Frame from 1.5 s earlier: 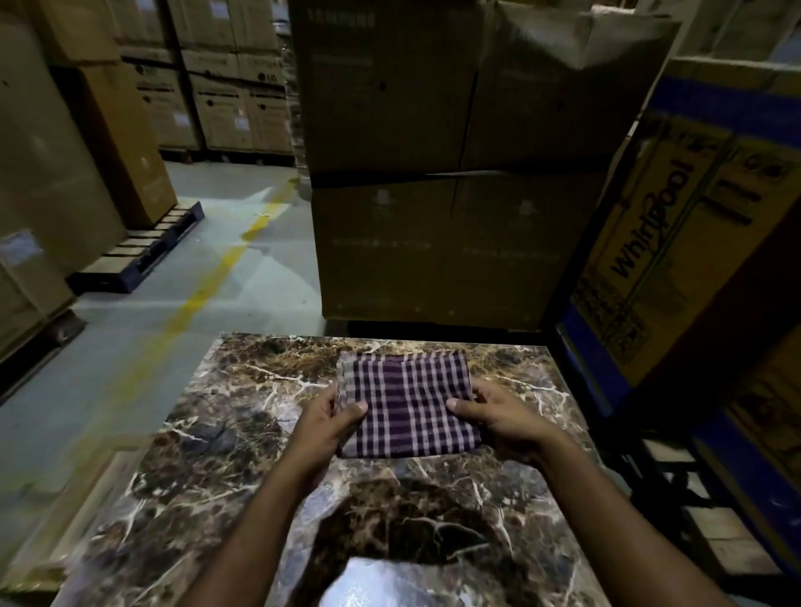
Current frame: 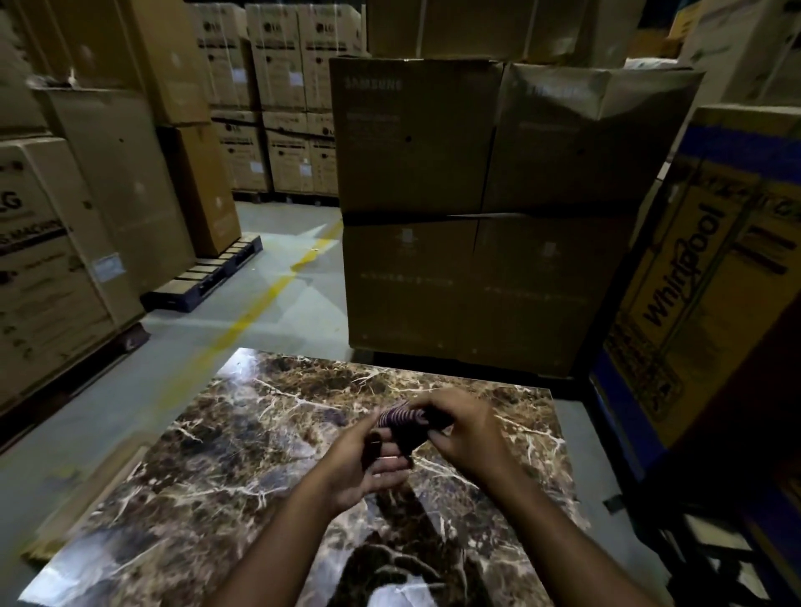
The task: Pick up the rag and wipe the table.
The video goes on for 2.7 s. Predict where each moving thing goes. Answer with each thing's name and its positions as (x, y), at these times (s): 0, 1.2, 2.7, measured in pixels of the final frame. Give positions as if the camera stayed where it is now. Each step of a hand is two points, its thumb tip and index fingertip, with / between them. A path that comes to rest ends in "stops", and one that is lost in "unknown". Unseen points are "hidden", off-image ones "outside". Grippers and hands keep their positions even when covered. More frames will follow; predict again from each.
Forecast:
purple and white checkered rag: (405, 424) (371, 448) (64, 454)
left hand: (380, 411)/(403, 439) (366, 473)/(361, 448) (18, 497)/(18, 485)
right hand: (427, 428)/(411, 408) (374, 410)/(376, 402) (105, 433)/(108, 428)

